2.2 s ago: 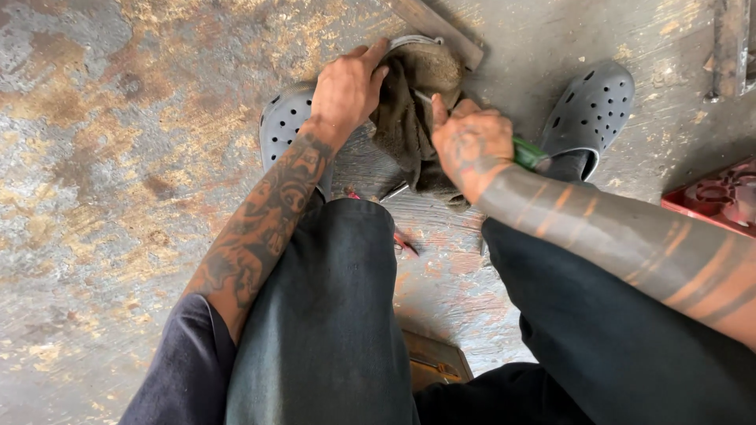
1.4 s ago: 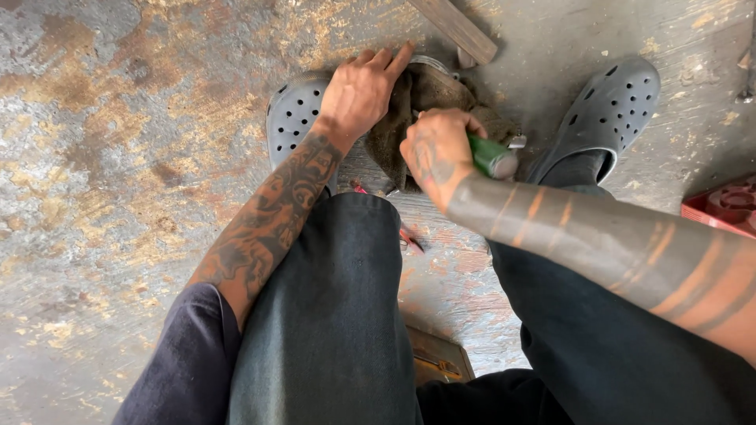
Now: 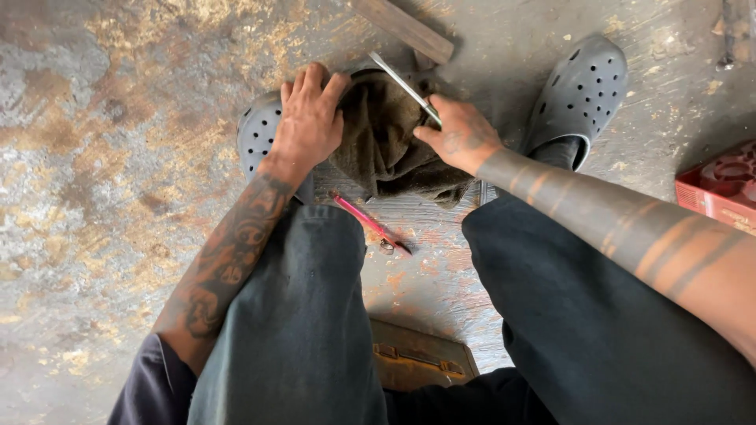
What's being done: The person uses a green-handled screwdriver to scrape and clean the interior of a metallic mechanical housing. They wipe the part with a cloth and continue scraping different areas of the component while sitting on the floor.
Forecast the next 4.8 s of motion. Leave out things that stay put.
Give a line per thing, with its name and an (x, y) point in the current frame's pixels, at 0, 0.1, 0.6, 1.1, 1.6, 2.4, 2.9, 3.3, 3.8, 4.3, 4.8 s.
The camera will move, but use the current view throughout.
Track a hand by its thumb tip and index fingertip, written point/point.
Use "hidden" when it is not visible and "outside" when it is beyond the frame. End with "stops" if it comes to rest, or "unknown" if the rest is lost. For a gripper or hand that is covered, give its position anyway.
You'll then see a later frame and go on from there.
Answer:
green-handled screwdriver: (432, 114) (436, 109) (412, 89) (425, 99) (453, 103) (518, 113) (521, 112) (521, 107) (547, 81) (587, 41) outside
round metal housing: (369, 85) (369, 85) (369, 85) (369, 85) (369, 85) (369, 85) (350, 112) (340, 123) (258, 221) (209, 324) (209, 246)
dirty brown cloth: (390, 139) (395, 139) (393, 150) (389, 152) (398, 147) (441, 155) (439, 156) (448, 169) (403, 199) (401, 204) (399, 212)
left hand: (329, 107)/(345, 78) (326, 114)/(345, 83) (327, 130)/(357, 128) (332, 128)/(352, 113) (362, 150)/(368, 129) (364, 221)/(372, 207) (362, 148)/(338, 147) (339, 143)/(343, 101) (331, 207)/(312, 81) (311, 296)/(312, 157) (327, 268)/(308, 123)
right hand: (422, 129)/(431, 123) (427, 124)/(429, 116) (398, 123)/(398, 75) (415, 133)/(411, 112) (436, 117)/(424, 100) (504, 138)/(502, 132) (506, 135)/(509, 132) (507, 128)/(508, 127) (550, 84)/(547, 74) (572, 47)/(556, 41) (648, 0)/outside

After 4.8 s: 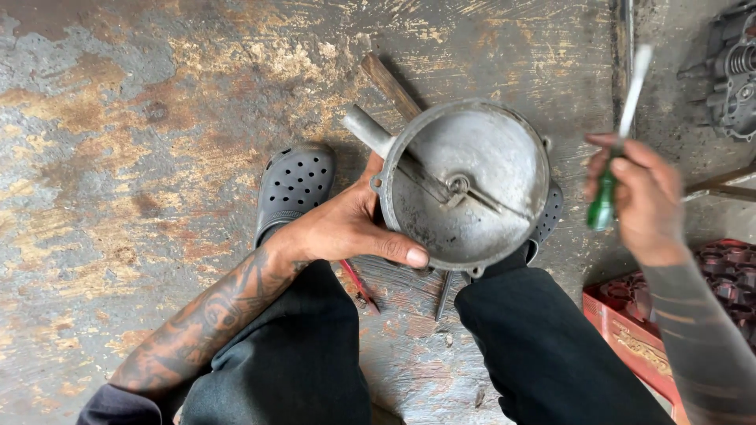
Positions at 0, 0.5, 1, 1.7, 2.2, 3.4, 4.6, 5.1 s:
green-handled screwdriver: (615, 153) (598, 202) (582, 203) (560, 197) (545, 211) (542, 222) (546, 269) outside
round metal housing: (465, 185) (444, 192) (451, 191) (446, 177) (449, 176) (477, 169) (618, 126) hidden
dirty brown cloth: (423, 251) (441, 249) stops
left hand: (413, 261)/(428, 157) (415, 253)/(430, 178) (423, 258)/(428, 157) (425, 240)/(416, 145) (420, 235)/(409, 136) (418, 247)/(410, 140) (416, 207)/(417, 97) unknown
right hand: (612, 165)/(591, 143) (642, 216)/(597, 191) (615, 225)/(560, 190) (576, 222)/(536, 178) (552, 240)/(532, 194) (602, 249)/(552, 208) (538, 283)/(525, 198) unknown

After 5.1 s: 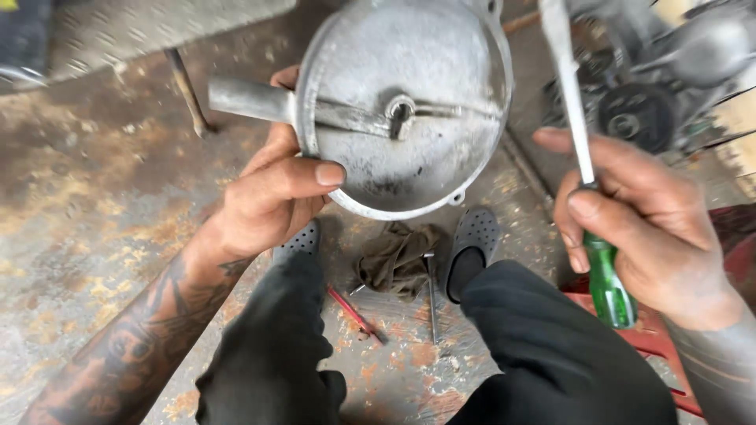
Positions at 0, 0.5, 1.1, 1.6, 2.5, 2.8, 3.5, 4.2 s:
green-handled screwdriver: (588, 195) outside (648, 182) (562, 195) (546, 228) (654, 311) (647, 354) (655, 318)
round metal housing: (402, 106) (669, 351) (724, 161) (449, 149) (465, 175) (491, 184) (476, 178) (460, 176)
left hand: (323, 183)/(324, 69) (584, 412)/(529, 165) outside/(653, 34) (435, 231)/(445, 177) (399, 180)/(411, 143) (440, 213)/(449, 144) (427, 207)/(430, 146) (415, 205)/(412, 149)
right hand: (577, 207)/(547, 138) outside (645, 141)/(629, 140) (582, 160)/(522, 168) (574, 257)/(535, 207) (566, 269)/(532, 207) (540, 274)/(510, 193) (524, 257)/(503, 185)

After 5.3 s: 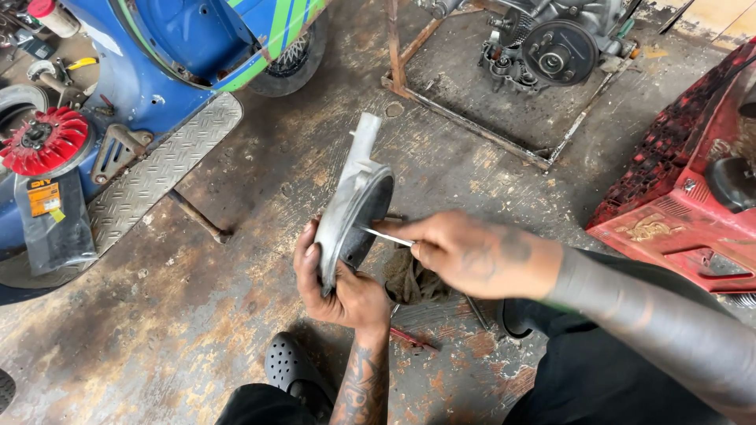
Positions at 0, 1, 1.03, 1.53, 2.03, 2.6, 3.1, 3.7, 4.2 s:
green-handled screwdriver: (431, 249) (462, 235) (461, 235) (467, 219) (509, 212) (472, 282) (454, 318) (443, 304) (448, 349)
round metal housing: (356, 221) (345, 221) (345, 222) (351, 218) (273, 184) (398, 291) (392, 284) (385, 288) (384, 290)
dirty brown cloth: (412, 280) (412, 280) (412, 280) (412, 280) (412, 280) (412, 280) (434, 281) (433, 292) (433, 292)
left hand: (335, 251)/(316, 249) (309, 256)/(277, 247) (310, 256)/(277, 247) (298, 248)/(278, 225) (249, 214)/(233, 194) (376, 283)/(380, 289) (371, 276)/(359, 290) (365, 290)/(363, 291) (364, 289)/(355, 303)
right hand: (417, 249)/(377, 235) (463, 241)/(418, 217) (464, 241)/(419, 216) (477, 228)/(443, 207) (480, 222)/(455, 215) (438, 293)/(423, 265) (451, 322)/(437, 296) (433, 293)/(430, 291) (435, 333)/(437, 335)

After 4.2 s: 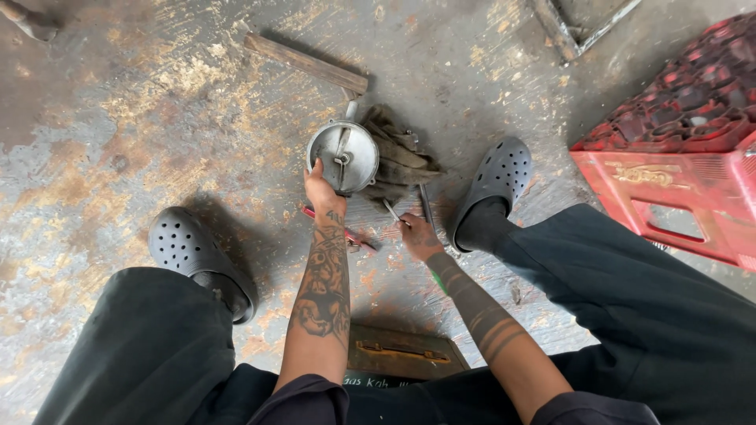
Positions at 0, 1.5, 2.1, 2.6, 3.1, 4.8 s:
green-handled screwdriver: (410, 235) outside outside outside outside outside
round metal housing: (343, 158) (467, 214) outside (505, 387) (449, 365) (442, 198)
left hand: (317, 158)/(303, 168) (425, 320)/(420, 200) outside (492, 404)/outside outside/(320, 308) (412, 319)/(429, 275)
right hand: (399, 219)/(399, 218) outside outside outside outside outside

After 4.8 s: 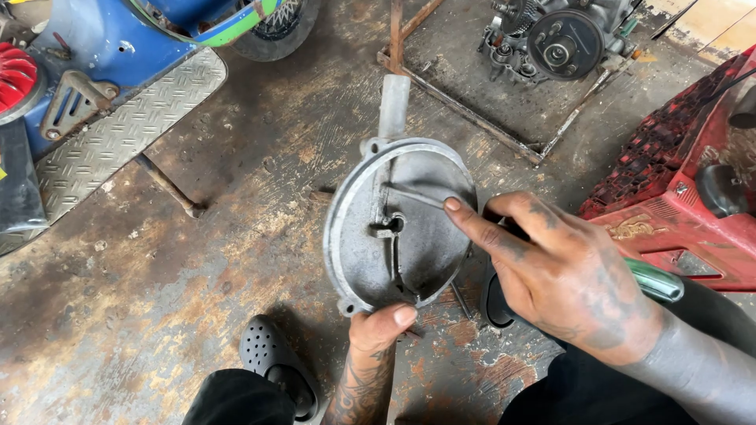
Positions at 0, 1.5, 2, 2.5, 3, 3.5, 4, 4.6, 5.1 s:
green-handled screwdriver: (555, 248) (595, 232) (603, 238) (602, 238) (604, 278) (599, 333) (524, 287) (529, 279) (564, 293)
round metal housing: (402, 224) (421, 225) (429, 227) (416, 225) (414, 241) (416, 239) (388, 251) (380, 238) (393, 240)
left hand: (396, 304)/(408, 284) (446, 304)/(371, 198) (451, 303)/(382, 190) (424, 301)/(393, 226) (393, 287)/(351, 211) (390, 279)/(362, 245) (371, 296)/(317, 257) (371, 285)/(315, 245) (377, 282)/(344, 267)
right hand: (498, 241)/(453, 202) (505, 214)/(465, 179) (510, 217)/(470, 180) (521, 215)/(477, 186) (519, 283)/(472, 241) (492, 311)/(456, 245) (473, 287)/(425, 256) (476, 277)/(436, 244) (479, 293)/(435, 239)

